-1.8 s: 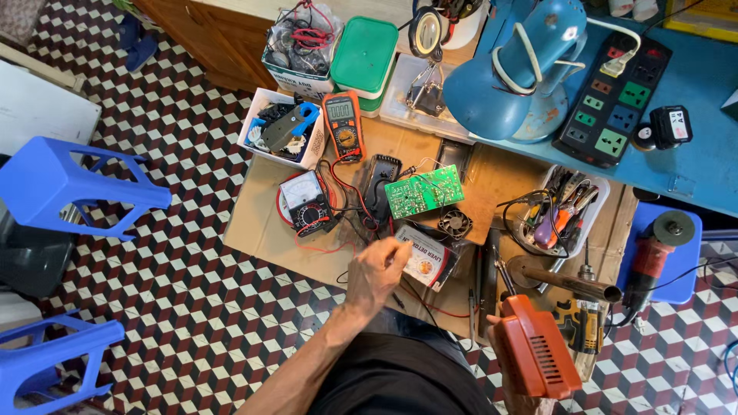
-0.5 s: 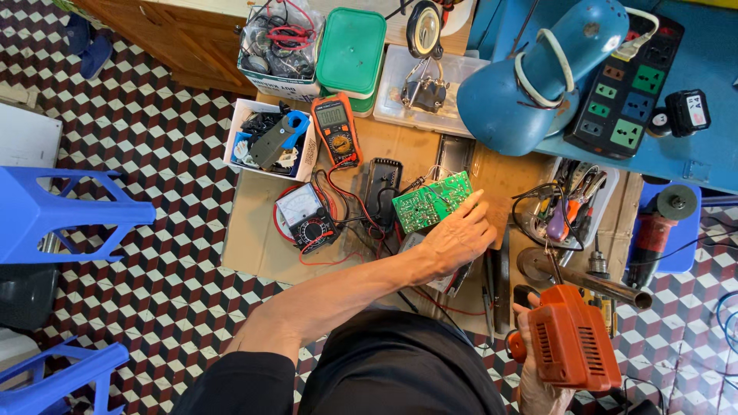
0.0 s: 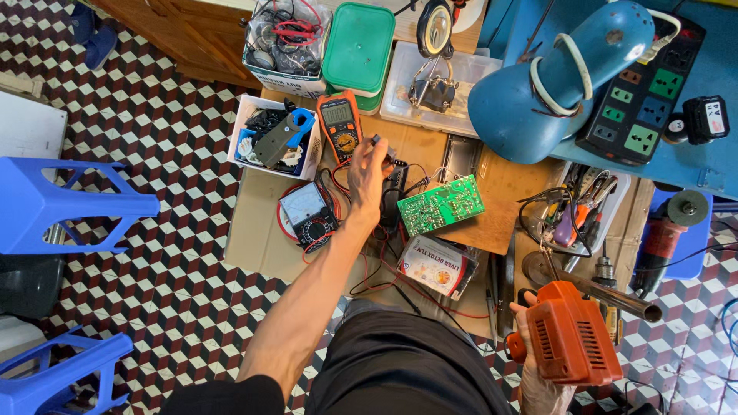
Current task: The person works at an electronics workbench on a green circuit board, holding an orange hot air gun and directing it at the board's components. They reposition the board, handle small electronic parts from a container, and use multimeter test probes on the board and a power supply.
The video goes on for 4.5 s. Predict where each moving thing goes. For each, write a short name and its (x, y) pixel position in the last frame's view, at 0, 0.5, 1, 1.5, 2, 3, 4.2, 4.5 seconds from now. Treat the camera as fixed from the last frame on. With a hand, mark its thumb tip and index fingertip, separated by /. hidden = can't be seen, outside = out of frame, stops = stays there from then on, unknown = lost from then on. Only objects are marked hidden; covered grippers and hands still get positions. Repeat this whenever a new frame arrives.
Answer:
green circuit board: (441, 205) (441, 205) (462, 202) (435, 195) (407, 199) (403, 194) (414, 207) (412, 207)
orange hot air gun: (570, 334) (564, 331) (557, 312) (509, 238) (489, 215) (500, 215) stops
small black cooling fan: (381, 157) (394, 176) hidden hidden hidden hidden hidden hidden
left hand: (384, 141)/(379, 135) (400, 162)/(389, 163) (467, 233)/(468, 174) (446, 219)/(437, 169) (427, 218)/(416, 173) (396, 181)/(420, 186) (410, 185)/(438, 196) (411, 187)/(443, 197)
right hand: (529, 313)/(562, 291) (522, 312)/(552, 289) (515, 300)/(530, 284) (513, 257)/(542, 230) (499, 239)/(522, 205) (570, 58)/(628, 31) (497, 231)/(500, 216) (500, 244)/(521, 225)

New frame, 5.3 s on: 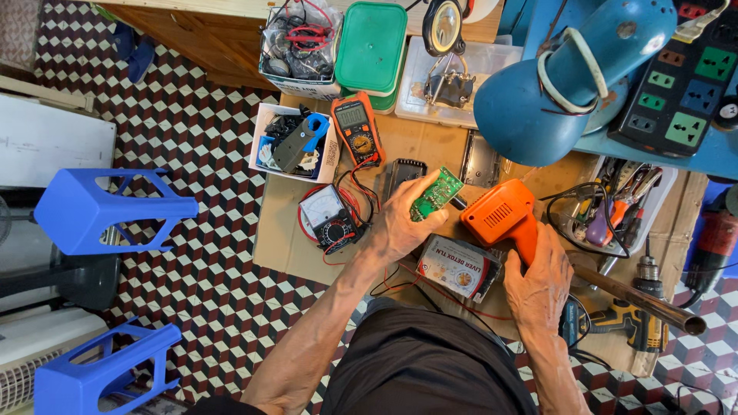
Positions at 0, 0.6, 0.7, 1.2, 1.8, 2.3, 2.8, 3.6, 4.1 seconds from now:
green circuit board: (435, 195) (446, 199) (447, 200) (462, 200) (460, 206) (449, 206) (378, 183) (446, 210) (463, 219)
orange hot air gun: (505, 217) (506, 222) (510, 229) (514, 236) (515, 239) stops
metal pipe stand with round base: (634, 297) (634, 297) (634, 297) (634, 297) (634, 297) (634, 297) (634, 297) (634, 297) (671, 324)
left hand: (441, 215)/(434, 172) (446, 227)/(440, 173) (449, 228)/(443, 174) (462, 228)/(456, 174) (456, 234)/(456, 182) (441, 228)/(446, 176) (384, 211)/(371, 155) (441, 232)/(451, 175) (454, 237)/(469, 181)
right hand: (512, 255)/(544, 224) (517, 260)/(547, 228) (520, 266)/(552, 235) (525, 272)/(561, 241) (522, 273)/(556, 240) (520, 276)/(556, 242) (538, 281)/(581, 252) (628, 347)/(641, 338) (696, 317)/(690, 322)

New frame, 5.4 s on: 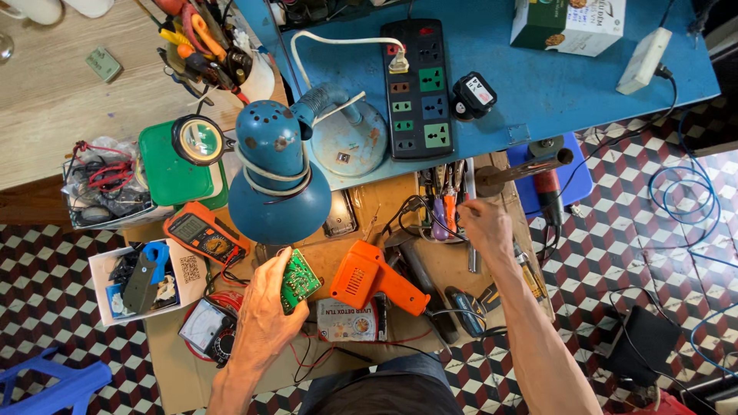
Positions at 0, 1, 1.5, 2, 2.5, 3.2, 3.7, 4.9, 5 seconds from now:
green circuit board: (297, 280) (256, 294) (254, 285) (232, 305) (231, 314) (228, 322) (239, 319) stops
bent gray solder wire: hidden hidden hidden (429, 251) (277, 322) (274, 332) (284, 332) (287, 360) (287, 360)
left hand: (300, 301)/(285, 247) (276, 312)/(237, 265) (262, 312)/(225, 269) (244, 333)/(201, 292) (248, 339)/(200, 302) (248, 345)/(199, 313) (251, 344)/(205, 310) (262, 340)/(209, 313) (262, 339)/(210, 313)
right hand: (464, 205)/(466, 202) (476, 184)/(471, 182) (446, 153)/(451, 159) (429, 256)/(426, 249) (235, 340)/(235, 329) (240, 352)/(235, 342) (250, 341)/(243, 331) (253, 366)/(248, 351) (254, 367)/(247, 353)

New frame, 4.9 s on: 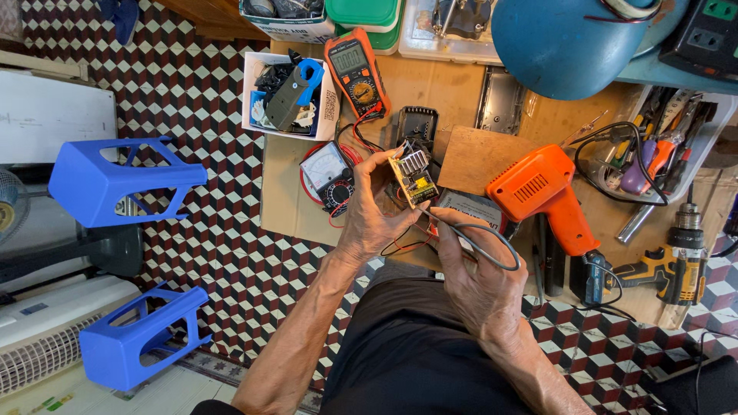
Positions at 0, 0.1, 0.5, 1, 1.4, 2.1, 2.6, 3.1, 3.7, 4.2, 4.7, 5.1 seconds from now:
green circuit board: (413, 176) (415, 176) (419, 177) (467, 167) (510, 167) (480, 170) (471, 154) (460, 159) (454, 157) (454, 152) (470, 134) (485, 123)
bent gray solder wire: (484, 240) (485, 239) (480, 239) (595, 191) (609, 222) (524, 256) (471, 265) (500, 241) (470, 254) (443, 200) (453, 180) (452, 158)
left hand: (427, 207)/(393, 155) (428, 207)/(394, 155) (429, 208)/(399, 155) (463, 192)/(476, 130) (500, 197)/(548, 142) (457, 188)/(521, 164) (456, 182)/(514, 170) (446, 191)/(508, 152) (460, 234)/(469, 221) (439, 206)/(457, 198) (473, 176)/(469, 162) (476, 155)/(475, 150)
right hand: (440, 228)/(440, 211) (441, 229)/(441, 212) (440, 228)/(441, 210) (554, 184)/(543, 181) (596, 217)/(586, 214) (516, 257)/(518, 231) (481, 262)/(474, 246) (502, 259)/(501, 239) (480, 264)/(476, 252) (483, 209)/(494, 160) (483, 184)/(494, 143) (503, 171)/(505, 148)

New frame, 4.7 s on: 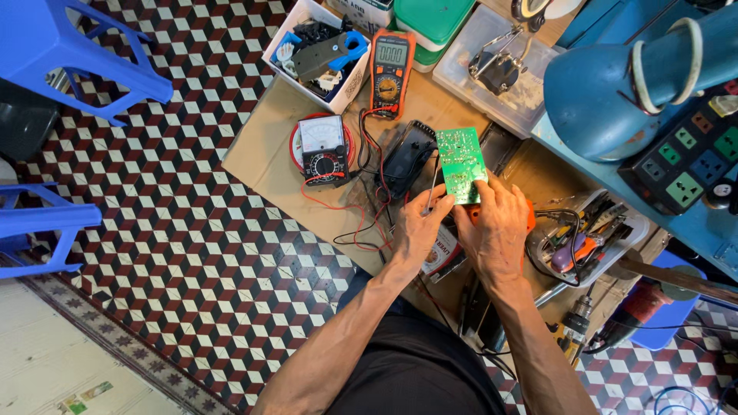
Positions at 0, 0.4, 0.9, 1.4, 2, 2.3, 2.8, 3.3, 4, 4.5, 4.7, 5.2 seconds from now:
green circuit board: (461, 165) (477, 160) (474, 151) (480, 148) (474, 148) (472, 149) (470, 152) (473, 150) (469, 151) (454, 159) stops
bent gray solder wire: (430, 196) (440, 175) (460, 197) (481, 191) (473, 196) (470, 197) (466, 201) (467, 196) (456, 200) (417, 213) stops
left hand: (449, 199)/(448, 189) (462, 181)/(460, 179) (463, 197)/(466, 180) (484, 192)/(484, 174) (475, 194)/(478, 179) (471, 192)/(475, 178) (466, 195)/(473, 184) (467, 196)/(474, 184) (454, 197)/(462, 190) (418, 213)/(423, 193) stops
right hand: (455, 209)/(479, 178) (477, 202)/(487, 184) (488, 183)/(490, 166) (495, 180)/(500, 169) (486, 183)/(491, 172) (484, 185)/(488, 172) (480, 187)/(485, 172) (483, 186)/(488, 172) (466, 193)/(471, 175) (446, 207)/(445, 190) (448, 208)/(446, 191) (453, 214)/(457, 197)

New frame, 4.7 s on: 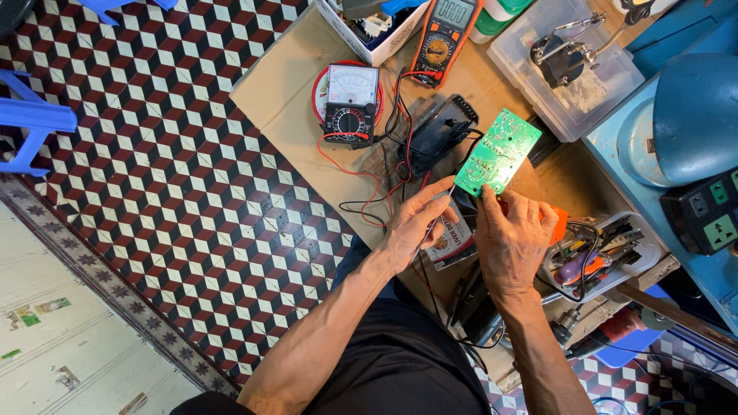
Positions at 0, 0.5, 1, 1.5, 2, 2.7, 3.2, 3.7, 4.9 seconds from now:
green circuit board: (498, 154) (495, 155) (490, 171) stops
orange hot air gun: (551, 225) (551, 225) (528, 231) (566, 292) (647, 369) (511, 342) (525, 380) (604, 353) (538, 350)
bent gray solder wire: (442, 204) (442, 203) (447, 205) (447, 215) (436, 239) (434, 249) (431, 258) stops
left hand: (443, 200)/(453, 182) (445, 199)/(455, 187) (449, 202)/(456, 188) (452, 216)/(458, 199) (458, 218)/(457, 189) (455, 228)/(461, 200) (459, 236)/(462, 205) (460, 233)/(459, 203) (457, 239)/(457, 208)
right hand: (482, 205)/(486, 187) (486, 213)/(497, 196) (508, 249)/(560, 241) (550, 318)/(609, 304) (593, 334)/(595, 322) (505, 355)/(538, 354) (509, 388)/(542, 401) (571, 340)/(591, 368) (517, 362)/(552, 376)

